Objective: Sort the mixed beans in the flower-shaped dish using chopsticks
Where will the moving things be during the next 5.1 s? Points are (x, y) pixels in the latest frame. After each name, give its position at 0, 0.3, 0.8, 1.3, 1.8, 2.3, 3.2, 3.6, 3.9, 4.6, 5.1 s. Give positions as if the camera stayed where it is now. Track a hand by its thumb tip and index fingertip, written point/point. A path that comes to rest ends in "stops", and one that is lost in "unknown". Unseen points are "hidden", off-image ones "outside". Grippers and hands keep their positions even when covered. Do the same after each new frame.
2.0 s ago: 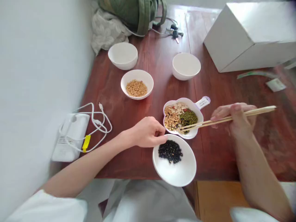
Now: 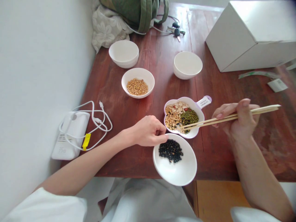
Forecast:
pair of wooden chopsticks: (229, 118) (229, 117) (223, 119) (221, 118) (223, 121) (222, 116) (224, 116) (228, 117) (224, 124) (221, 117) (226, 118)
right hand: (247, 101)/(222, 119) (241, 103)/(218, 118) (226, 106)/(209, 115) (225, 105)/(209, 116) (241, 106)/(216, 121) (229, 101)/(209, 114) (231, 101)/(212, 113) (247, 102)/(221, 118) (249, 107)/(217, 124) (228, 104)/(208, 115) (234, 104)/(212, 118)

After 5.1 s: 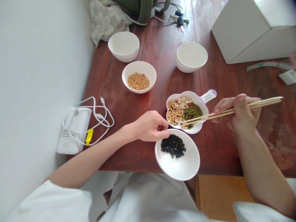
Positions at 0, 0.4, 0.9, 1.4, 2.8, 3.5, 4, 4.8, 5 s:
pair of wooden chopsticks: (232, 112) (229, 119) (225, 111) (225, 112) (228, 112) (230, 113) (229, 119) (232, 109) (233, 112)
right hand: (242, 96)/(217, 112) (254, 104)/(220, 121) (237, 97)/(212, 113) (234, 99)/(211, 112) (235, 103)/(212, 112) (231, 102)/(214, 112) (246, 108)/(217, 121) (247, 94)/(217, 109) (244, 97)/(216, 113)

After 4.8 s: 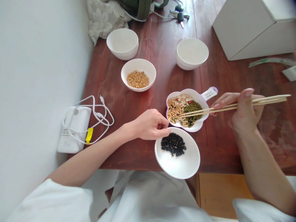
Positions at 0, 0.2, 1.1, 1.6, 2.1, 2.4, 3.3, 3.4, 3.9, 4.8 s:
pair of wooden chopsticks: (234, 107) (234, 109) (237, 113) (235, 113) (237, 114) (239, 114) (241, 115) (241, 115) (242, 115) (244, 115)
right hand: (249, 91)/(218, 107) (246, 94)/(217, 110) (245, 106)/(214, 114) (241, 105)/(214, 113) (243, 107)/(216, 116) (245, 106)/(218, 114) (242, 105)/(220, 114) (242, 105)/(220, 114) (239, 106)/(223, 115) (236, 107)/(224, 116)

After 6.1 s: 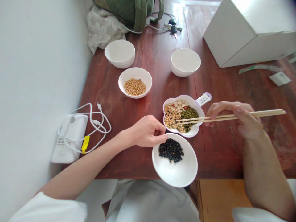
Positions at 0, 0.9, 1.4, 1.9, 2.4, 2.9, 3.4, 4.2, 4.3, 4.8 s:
pair of wooden chopsticks: (231, 117) (228, 117) (224, 118) (223, 117) (223, 118) (224, 118) (221, 116) (232, 117) (231, 117) (225, 117)
right hand: (233, 108)/(212, 121) (225, 110)/(211, 115) (220, 114)/(207, 119) (216, 117)/(208, 119) (214, 115)/(208, 119) (222, 112)/(210, 120) (221, 110)/(207, 119) (236, 107)/(217, 117) (234, 107)/(217, 118) (225, 110)/(212, 119)

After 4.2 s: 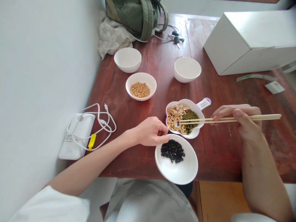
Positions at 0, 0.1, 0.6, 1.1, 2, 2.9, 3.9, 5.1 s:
pair of wooden chopsticks: (230, 120) (229, 120) (223, 120) (222, 120) (221, 122) (221, 121) (223, 121) (223, 117)
right hand: (233, 111)/(216, 120) (232, 111)/(216, 120) (224, 113)/(211, 121) (223, 114)/(210, 122) (220, 117)/(207, 122) (219, 115)/(208, 122) (221, 114)/(209, 122) (223, 108)/(211, 118)

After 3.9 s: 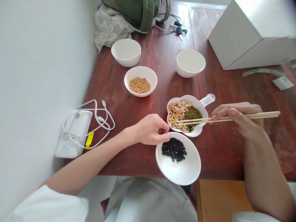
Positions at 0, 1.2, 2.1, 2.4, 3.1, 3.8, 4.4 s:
pair of wooden chopsticks: (228, 118) (229, 114) (236, 116) (237, 116) (230, 116) stops
right hand: (226, 111)/(214, 120) (229, 105)/(216, 115) (243, 106)/(227, 118) (241, 106)/(224, 116) (229, 107)/(215, 117) (229, 110)/(216, 117) (231, 110)/(217, 118)

